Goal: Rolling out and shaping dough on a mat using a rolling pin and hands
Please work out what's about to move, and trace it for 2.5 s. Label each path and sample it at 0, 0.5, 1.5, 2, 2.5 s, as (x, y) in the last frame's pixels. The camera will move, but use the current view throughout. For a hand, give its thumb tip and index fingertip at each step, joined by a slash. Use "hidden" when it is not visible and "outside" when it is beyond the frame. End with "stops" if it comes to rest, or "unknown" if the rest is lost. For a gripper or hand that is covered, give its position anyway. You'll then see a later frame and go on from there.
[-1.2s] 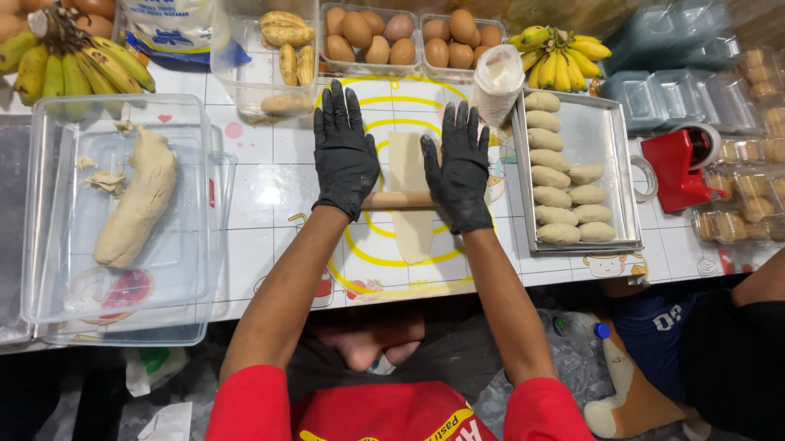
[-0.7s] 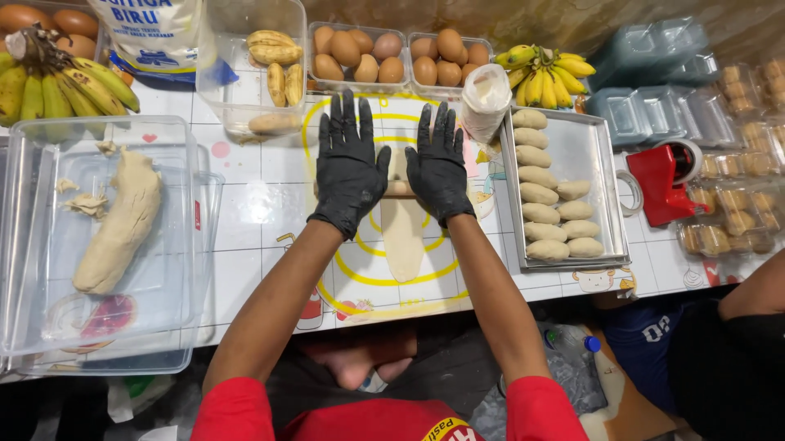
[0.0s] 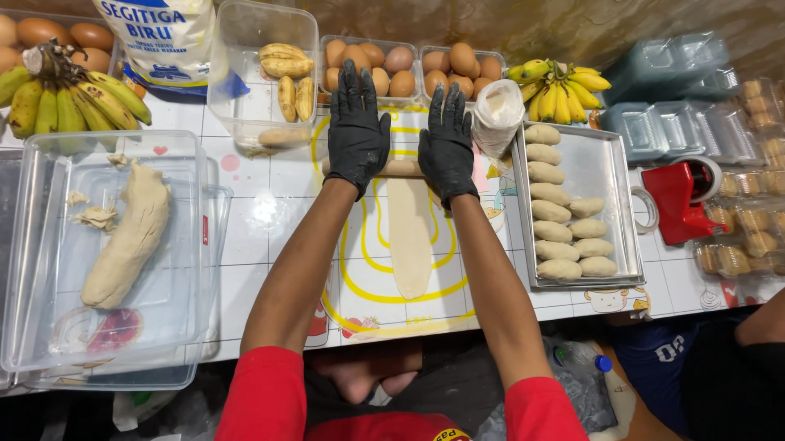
wooden rolling pin: (397, 168) (394, 149) (388, 127) (388, 108) (388, 108)
left hand: (387, 114)/(367, 70) (388, 116)/(382, 68) (399, 202)/(395, 165) (401, 201)/(395, 162) (395, 192)/(382, 151)
right hand: (427, 133)/(438, 90) (432, 115)/(431, 96) (447, 137)/(452, 116) (422, 169)/(422, 153) (437, 160)/(441, 142)

